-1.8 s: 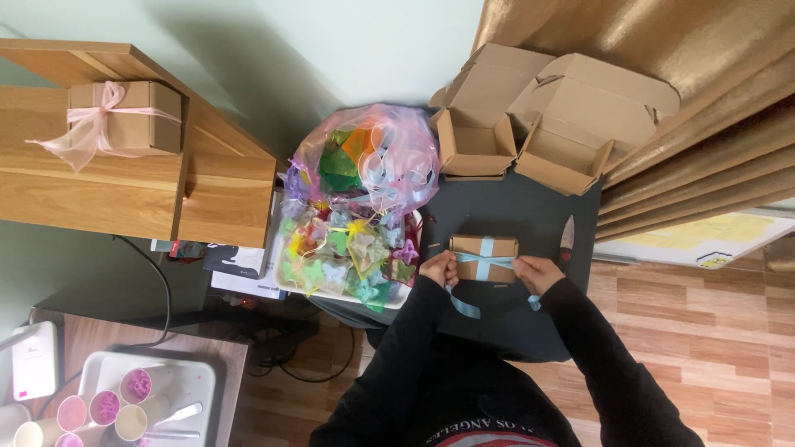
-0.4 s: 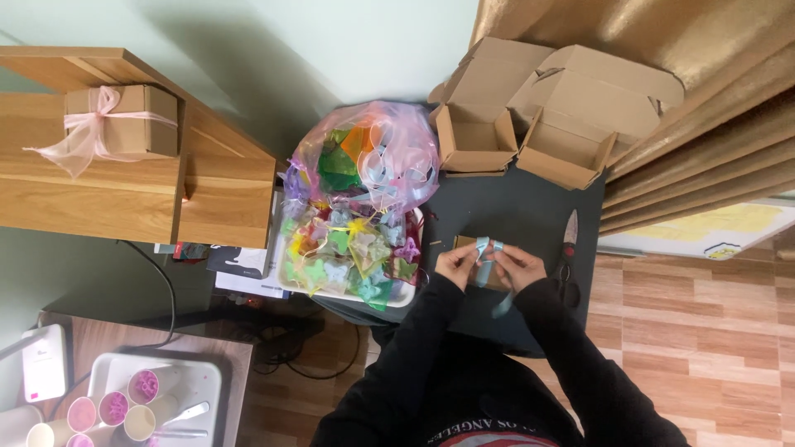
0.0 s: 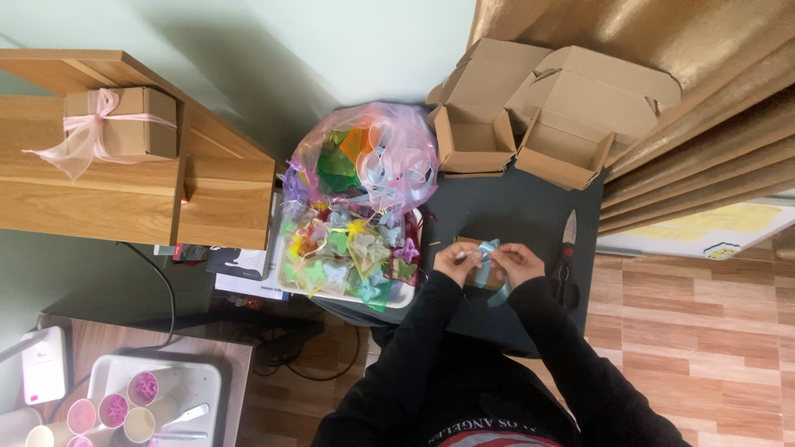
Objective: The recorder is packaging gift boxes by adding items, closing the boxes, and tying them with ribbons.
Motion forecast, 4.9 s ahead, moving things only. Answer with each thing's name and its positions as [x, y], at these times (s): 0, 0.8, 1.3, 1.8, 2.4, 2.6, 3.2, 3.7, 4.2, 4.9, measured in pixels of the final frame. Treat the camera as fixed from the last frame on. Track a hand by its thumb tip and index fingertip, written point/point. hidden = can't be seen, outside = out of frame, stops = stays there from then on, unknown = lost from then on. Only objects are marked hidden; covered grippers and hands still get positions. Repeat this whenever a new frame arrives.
left hand: [479, 254]/[479, 249] [486, 267]/[484, 250] [479, 251]/[479, 249] [484, 254]/[485, 248] [481, 264]/[475, 252] [481, 273]/[475, 254] [480, 270]/[478, 258] [479, 267]/[473, 262] [478, 258]/[480, 251] [467, 249]/[455, 241]
right hand: [495, 252]/[496, 250] [491, 260]/[483, 254] [489, 258]/[485, 256] [487, 260]/[489, 259] [490, 263]/[496, 263] [488, 268]/[496, 268] [487, 268]/[491, 266] [488, 267]/[491, 260] [489, 264]/[493, 261] [498, 281]/[504, 280]

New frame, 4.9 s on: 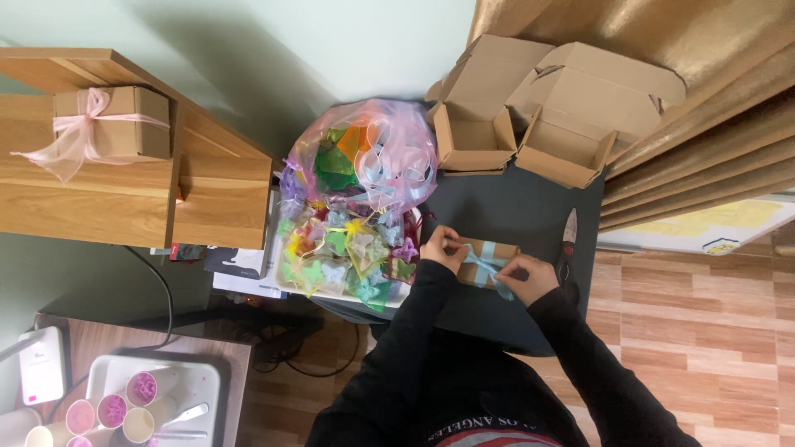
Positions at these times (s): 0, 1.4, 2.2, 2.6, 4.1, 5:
left hand: [468, 247]/[456, 239] [457, 236]/[451, 228] [480, 257]/[477, 252] [471, 245]/[473, 238] [477, 236]/[460, 237] [471, 233]/[462, 227]
right hand: [499, 279]/[504, 278] [504, 286]/[500, 280] [491, 271]/[492, 255] [505, 262]/[497, 251] [497, 290]/[505, 293] [494, 297]/[509, 300]

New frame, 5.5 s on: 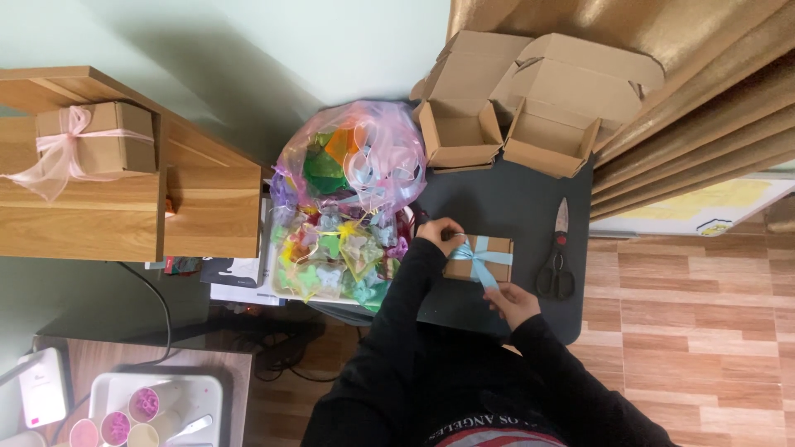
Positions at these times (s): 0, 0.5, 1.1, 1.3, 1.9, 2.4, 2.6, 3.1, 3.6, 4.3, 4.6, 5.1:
small closed cardboard gift box: [478, 258] [477, 261] [480, 261] [478, 260] [480, 258] [486, 255] [486, 253] [490, 249] [481, 254] [453, 246] [453, 258] [453, 266]
light blue satin ribbon: [475, 257] [474, 257] [476, 255] [475, 256] [476, 255] [481, 251] [481, 249] [484, 244] [483, 255] [453, 248] [453, 260] [451, 261]
left hand: [462, 239]/[459, 232] [455, 245]/[461, 237] [470, 292]/[464, 224] [471, 285]/[462, 223] [472, 285]/[464, 229] [467, 282]/[470, 232] [477, 284]/[472, 230] [472, 276]/[468, 225] [467, 254]/[448, 219] [431, 253]/[425, 246] [425, 251]/[422, 250] [426, 244]/[421, 245]
right hand: [488, 293]/[487, 294] [494, 292]/[490, 290] [482, 292]/[506, 241] [477, 285]/[495, 235] [477, 283]/[493, 233] [481, 281]/[497, 234] [483, 281]/[497, 231] [486, 277]/[501, 225] [490, 278]/[498, 232] [457, 275]/[466, 221] [464, 282]/[465, 235] [465, 291]/[463, 242]

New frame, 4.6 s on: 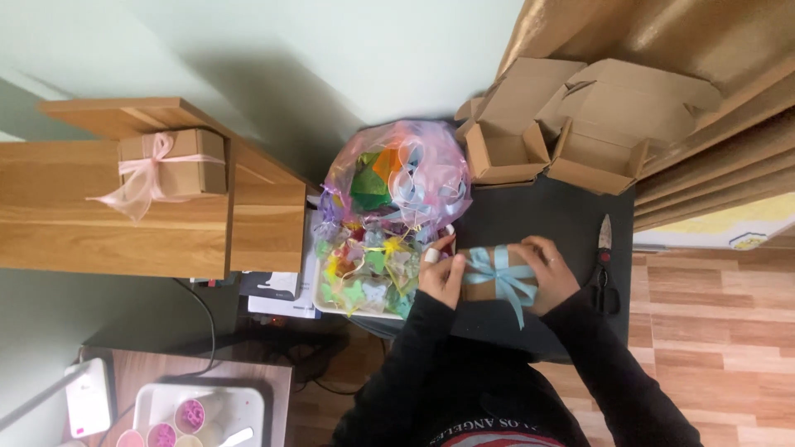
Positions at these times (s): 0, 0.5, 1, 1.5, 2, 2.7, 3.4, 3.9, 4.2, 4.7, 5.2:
left hand: [470, 264]/[466, 264] [468, 257]/[462, 258] [473, 273]/[468, 268] [487, 276]/[475, 274] [470, 263]/[465, 269] [467, 264]/[461, 268] [482, 264]/[480, 261] [481, 279]/[479, 265] [486, 279]/[482, 273] [490, 284]/[483, 279] [489, 273]/[486, 265]
right hand: [507, 295]/[509, 249] [507, 305]/[507, 256] [506, 313]/[505, 260] [526, 299]/[525, 273] [536, 287]/[536, 284] [535, 286]/[536, 283] [498, 287]/[498, 273] [496, 272]/[498, 272] [498, 272]/[499, 275] [515, 273]/[504, 271] [500, 286]/[498, 270]

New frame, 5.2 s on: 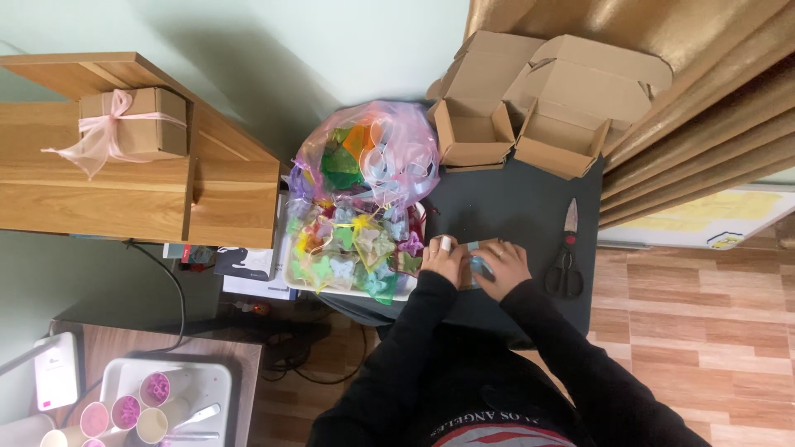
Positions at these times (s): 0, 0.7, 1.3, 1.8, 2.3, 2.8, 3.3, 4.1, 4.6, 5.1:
small closed cardboard gift box: [473, 264] [475, 266] [476, 266] [475, 265] [472, 265] [475, 263] [453, 245] [156, 213] [142, 202] [133, 190]
light blue satin ribbon: [473, 261] [477, 260] [476, 261] [474, 261] [473, 261] [473, 260] [450, 241] [142, 214] [125, 201] [114, 187]
left hand: [466, 259]/[463, 252] [466, 266]/[464, 260] [449, 249]/[440, 238] [461, 277]/[455, 272] [456, 280]/[451, 275] [454, 291]/[454, 234] [433, 283]/[417, 211] [193, 248]/[115, 203] [176, 237]/[109, 189] [152, 236]/[58, 187]
right hand: [475, 272]/[474, 256] [477, 265]/[476, 260] [496, 254]/[496, 230] [499, 244]/[494, 233] [498, 244]/[499, 233] [496, 289]/[491, 230] [481, 276]/[484, 203] [219, 242]/[206, 166] [204, 232]/[184, 166] [203, 232]/[185, 161]

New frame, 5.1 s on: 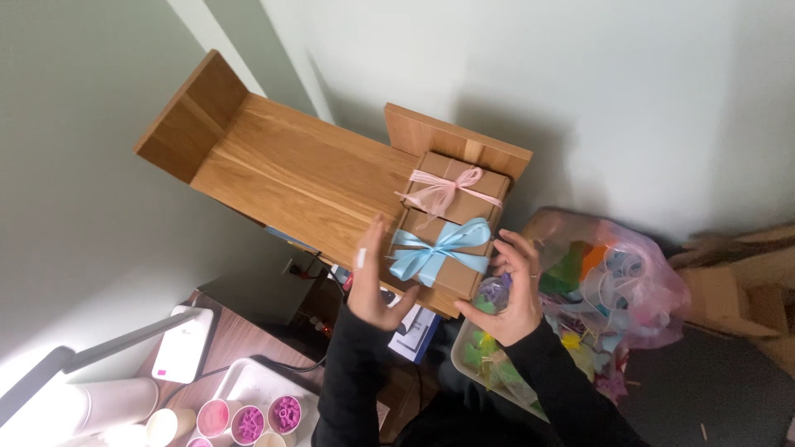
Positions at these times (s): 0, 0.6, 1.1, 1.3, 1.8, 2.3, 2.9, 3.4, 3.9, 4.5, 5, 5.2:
open empty cardboard box: [727, 296] [727, 296] [727, 296] [727, 296] [743, 284] [728, 388] [678, 418] [633, 369] [649, 377] stops
dark red organza pouch with star shapes: hidden hidden hidden hidden hidden hidden hidden hidden hidden [570, 369] [606, 380] [617, 384]
left hand: [418, 287]/[383, 223] [601, 333]/[612, 326] [667, 353]/[681, 325] [684, 351]/[690, 305] [701, 361]/[713, 317] [700, 442]/[645, 337] outside/[658, 381] [604, 403]/[591, 344] [590, 382]/[588, 345] [544, 365]/[548, 346] [580, 394]/[571, 348] [594, 391]/[587, 362]
right hand: [460, 300]/[499, 241] [637, 332]/[644, 317] [699, 348]/[706, 338] [711, 333]/[719, 319] [708, 326]/[712, 316] [703, 440]/[704, 426] [680, 416]/[669, 403] [647, 383]/[659, 381] [656, 400]/[677, 391] [558, 376]/[573, 343] [594, 383]/[608, 367] [610, 393]/[619, 376]

